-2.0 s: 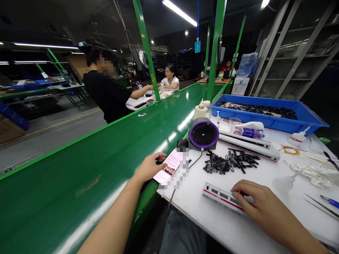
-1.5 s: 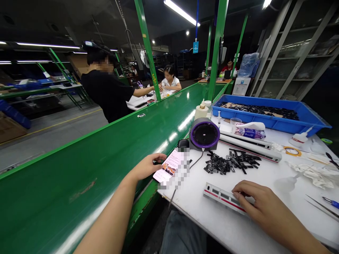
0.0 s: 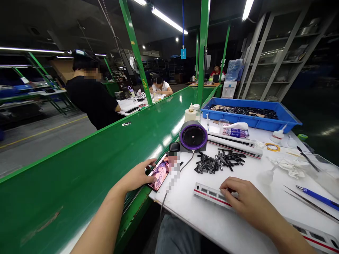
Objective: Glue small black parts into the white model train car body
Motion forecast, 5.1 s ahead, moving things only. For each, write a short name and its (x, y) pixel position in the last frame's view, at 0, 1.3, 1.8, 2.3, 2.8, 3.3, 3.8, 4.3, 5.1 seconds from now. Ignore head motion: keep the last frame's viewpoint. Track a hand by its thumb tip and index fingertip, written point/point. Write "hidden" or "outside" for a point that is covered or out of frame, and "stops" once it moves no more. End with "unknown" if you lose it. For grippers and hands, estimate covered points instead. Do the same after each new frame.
white model train car body with red stripe: (254, 211) (254, 211) (244, 195) (247, 190) (257, 196) (260, 199) (285, 201) stops
left hand: (156, 178)/(157, 160) (160, 163)/(157, 149) (221, 201)/(227, 182) (212, 186)/(218, 169) (202, 185)/(205, 179) (204, 186)/(207, 181) (205, 185)/(207, 175) (233, 162)/(234, 162) (312, 194)/(302, 202)
right hand: (223, 189)/(223, 197) (255, 192)/(250, 198) outside (337, 177)/(331, 183) (323, 181)/(318, 186) (316, 181)/(310, 184) (310, 182)/(305, 186) (314, 180)/(308, 185) outside/(326, 187)

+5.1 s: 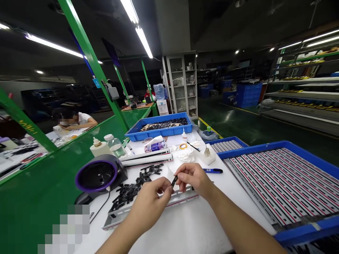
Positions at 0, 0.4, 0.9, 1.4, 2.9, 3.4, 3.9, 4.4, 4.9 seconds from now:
white model train car body with red stripe: (154, 205) (154, 205) (154, 205) (154, 205) (154, 205) (154, 205) (101, 249) outside (105, 253)
small black plastic part: (175, 179) (182, 177) (180, 176) (185, 164) (178, 172) (193, 161) (164, 201) (163, 207) (162, 210)
small black plastic part: (173, 184) (179, 181) (180, 195) (180, 214) (171, 172) (200, 168) hidden hidden hidden
left hand: (173, 187)/(171, 196) (178, 183)/(180, 184) (176, 182)/(179, 183) (186, 203)/(184, 208) (172, 173)/(167, 173) (155, 189)/(156, 183) (123, 237)/(130, 218) (130, 244)/(129, 224) (149, 225)/(161, 213)
right hand: (177, 176)/(176, 177) (183, 170)/(188, 174) (178, 171)/(184, 177) (188, 159)/(189, 166) (182, 172)/(182, 177) (194, 160)/(196, 160) (168, 200)/(166, 203) (172, 214)/(173, 217) (171, 214)/(170, 217)

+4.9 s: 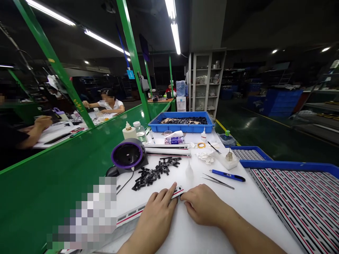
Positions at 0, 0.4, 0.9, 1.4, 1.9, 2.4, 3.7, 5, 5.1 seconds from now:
white model train car body with red stripe: (135, 217) (135, 215) (132, 214) (139, 208) (139, 206) (139, 207) (139, 207) (141, 208) (142, 208)
translucent white glue squeeze bottle: (189, 173) (189, 173) (189, 170) (201, 160) (211, 155) (207, 163) (198, 161) (192, 165) (192, 165)
small black plastic part: (180, 198) (181, 190) (182, 189) (183, 188) (181, 184) (181, 185) (181, 183) (183, 188) (183, 188)
left hand: (167, 207)/(177, 200) (170, 200)/(182, 193) (176, 196)/(183, 194) (177, 195)/(184, 191) (175, 191)/(184, 188) (175, 194)/(185, 191) (177, 189)/(184, 188) (179, 194)/(184, 192) (178, 194)/(184, 192)
right hand: (188, 204)/(186, 206) (203, 185)/(196, 174) (186, 176)/(185, 164) (199, 158)/(197, 150) (209, 155)/(215, 162) (207, 153)/(200, 167) (195, 161)/(196, 157) (231, 146)/(232, 148) (231, 146)/(233, 148)

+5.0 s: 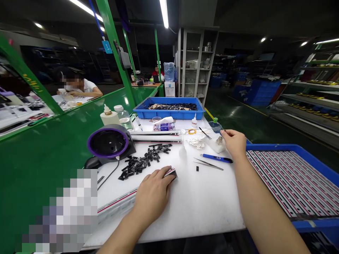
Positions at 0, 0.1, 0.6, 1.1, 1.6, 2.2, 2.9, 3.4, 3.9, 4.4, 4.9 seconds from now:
translucent white glue squeeze bottle: (183, 151) (183, 151) (183, 151) (183, 151) (183, 151) (183, 151) (183, 151) (183, 151) (183, 151) (183, 151) (201, 145)
thin metal applicator needle: (221, 135) (222, 136) (236, 137) (183, 163) (180, 164) (179, 166) (230, 133) hidden hidden hidden hidden
right hand: (222, 132)/(222, 133) (222, 132)/(223, 134) (242, 125)/(239, 129) (187, 150)/(186, 153) (180, 156)/(181, 159) (178, 159)/(180, 163) (235, 126)/(233, 132) (212, 136)/(211, 133) (186, 155)/(185, 142) (182, 154)/(180, 148) (201, 142)/(198, 139)

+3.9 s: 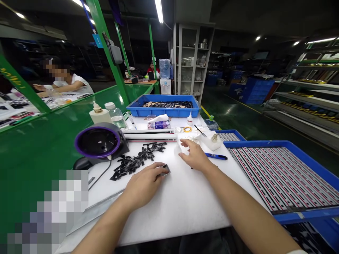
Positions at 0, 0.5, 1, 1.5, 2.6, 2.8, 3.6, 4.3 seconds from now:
translucent white glue squeeze bottle: (177, 150) (177, 149) (194, 142) (187, 156) (183, 157) stops
right hand: (180, 154)/(179, 141) (176, 152)/(174, 146) (194, 140)/(191, 137) (179, 152)/(179, 159) (175, 154)/(176, 161) stops

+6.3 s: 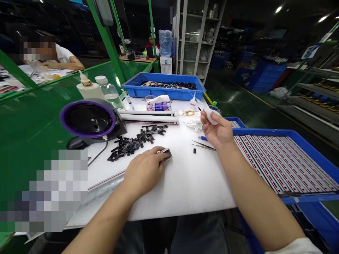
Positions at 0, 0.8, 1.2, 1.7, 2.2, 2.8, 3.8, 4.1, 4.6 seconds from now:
thin metal applicator needle: hidden hidden hidden (232, 115) (179, 145) (175, 146) (222, 117) hidden hidden

